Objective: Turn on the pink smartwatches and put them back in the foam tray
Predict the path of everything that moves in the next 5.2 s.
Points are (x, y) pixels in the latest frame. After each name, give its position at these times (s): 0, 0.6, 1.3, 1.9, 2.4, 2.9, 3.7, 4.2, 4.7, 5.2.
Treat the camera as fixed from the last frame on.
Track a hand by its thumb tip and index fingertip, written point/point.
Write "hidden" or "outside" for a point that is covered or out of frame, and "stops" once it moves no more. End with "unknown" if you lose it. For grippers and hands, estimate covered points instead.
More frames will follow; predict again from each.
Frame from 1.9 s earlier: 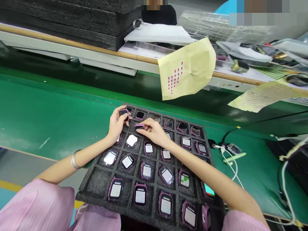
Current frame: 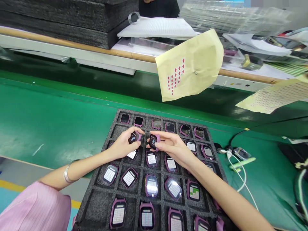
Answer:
pink smartwatch: (134, 137) (134, 137) (130, 133) (139, 137) (140, 138) (140, 139) (138, 137) (136, 136) (133, 132) (114, 117)
pink smartwatch: (154, 141) (153, 142) (155, 143) (155, 140) (156, 141) (156, 142) (154, 141) (155, 140) (153, 141) (137, 133)
left hand: (139, 141)/(143, 134) (139, 141)/(143, 132) (136, 137)/(139, 128) (140, 138)/(145, 127) (139, 141)/(146, 128) (141, 143)/(147, 130) (142, 136)/(145, 129) (142, 137)/(145, 128) (137, 132)/(140, 121) (118, 113)/(120, 107)
right hand: (155, 144)/(149, 132) (154, 146)/(148, 133) (155, 146)/(150, 133) (156, 143)/(152, 129) (157, 144)/(152, 130) (156, 140)/(152, 133) (152, 150)/(150, 131) (156, 139)/(152, 130) (150, 149)/(149, 130) (131, 137)/(130, 125)

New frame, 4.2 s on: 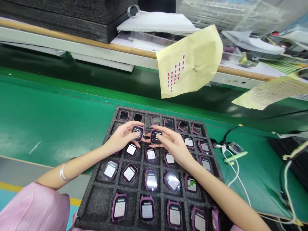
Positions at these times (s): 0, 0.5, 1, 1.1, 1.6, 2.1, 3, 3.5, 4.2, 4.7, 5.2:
pink smartwatch: (137, 133) (134, 128) (115, 114) (116, 116) (122, 124) (127, 130) (129, 132) (129, 134) (126, 131) stops
pink smartwatch: (156, 136) (154, 137) (137, 129) stops
pink smartwatch: (124, 116) (124, 116) (127, 114) (127, 113) (130, 112) (152, 132) (148, 136) stops
left hand: (143, 133)/(145, 125) (138, 128)/(140, 118) (119, 110)/(120, 104) (121, 111)/(122, 105) (129, 125)/(131, 114) (134, 132)/(136, 122) (135, 136)/(139, 125) (134, 138)/(139, 129) (132, 135)/(136, 126) stops
right hand: (157, 135)/(152, 126) (151, 145)/(149, 126) (131, 134)/(130, 122) (128, 121)/(127, 117) (128, 115)/(128, 112) (150, 125)/(144, 126) (153, 138)/(144, 128) (153, 141)/(147, 129) stops

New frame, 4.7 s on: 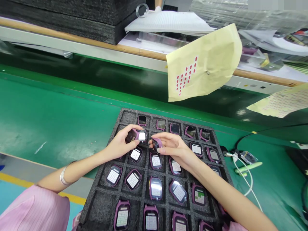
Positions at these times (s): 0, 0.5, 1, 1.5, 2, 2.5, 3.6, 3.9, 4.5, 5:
pink smartwatch: (131, 135) (130, 135) (134, 135) (137, 136) (139, 138) (134, 139) (135, 141) (134, 142) (132, 139) (131, 138)
left hand: (137, 141)/(142, 131) (136, 139)/(140, 130) (141, 141)/(142, 128) (137, 141)/(144, 126) (139, 144)/(145, 128) (141, 145)/(142, 136) (141, 147)/(144, 135) (140, 147)/(144, 139) (137, 144)/(140, 135) (137, 144)/(140, 134)
right hand: (157, 151)/(153, 137) (157, 151)/(152, 137) (158, 140)/(150, 133) (154, 150)/(151, 128) (154, 150)/(153, 130) (157, 142)/(151, 128) (163, 147)/(155, 132) (162, 150)/(154, 136) stops

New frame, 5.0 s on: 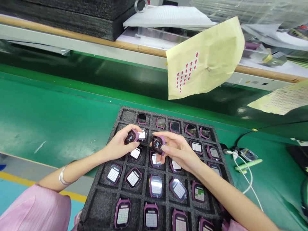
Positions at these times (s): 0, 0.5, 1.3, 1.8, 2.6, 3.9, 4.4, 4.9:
pink smartwatch: (131, 137) (132, 136) (136, 134) (140, 137) (139, 139) hidden hidden hidden
pink smartwatch: (158, 144) (158, 144) (155, 139) (157, 138) (159, 141) (175, 138) (194, 153) (192, 139)
pink smartwatch: (142, 119) (142, 119) (142, 119) (142, 119) (142, 119) (144, 119) (149, 124) (155, 130)
left hand: (137, 142)/(140, 133) (136, 142)/(141, 132) (139, 138)/(143, 124) (138, 141)/(145, 128) (144, 138)/(144, 131) (145, 123)/(138, 119) unknown
right hand: (161, 147)/(153, 134) (160, 146)/(153, 135) (160, 140)/(152, 127) (159, 142)/(154, 126) (160, 141)/(155, 128) (179, 141)/(170, 124) (211, 169)/(180, 135) (200, 149)/(182, 126)

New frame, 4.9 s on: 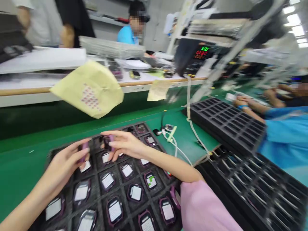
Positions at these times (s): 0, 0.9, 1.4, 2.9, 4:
pink smartwatch: (107, 142) (101, 148) (102, 148) (100, 150) (103, 150)
pink smartwatch: (84, 151) (79, 156) (77, 157) (79, 153) (79, 155)
left hand: (90, 149)/(92, 142) (89, 156)/(91, 142) (88, 157)/(91, 144) (89, 154)/(88, 141) (84, 160)/(87, 144)
right hand: (111, 147)/(100, 135) (103, 148)/(96, 140) (102, 149)/(96, 140) (102, 147)/(94, 141) (100, 155)/(97, 143)

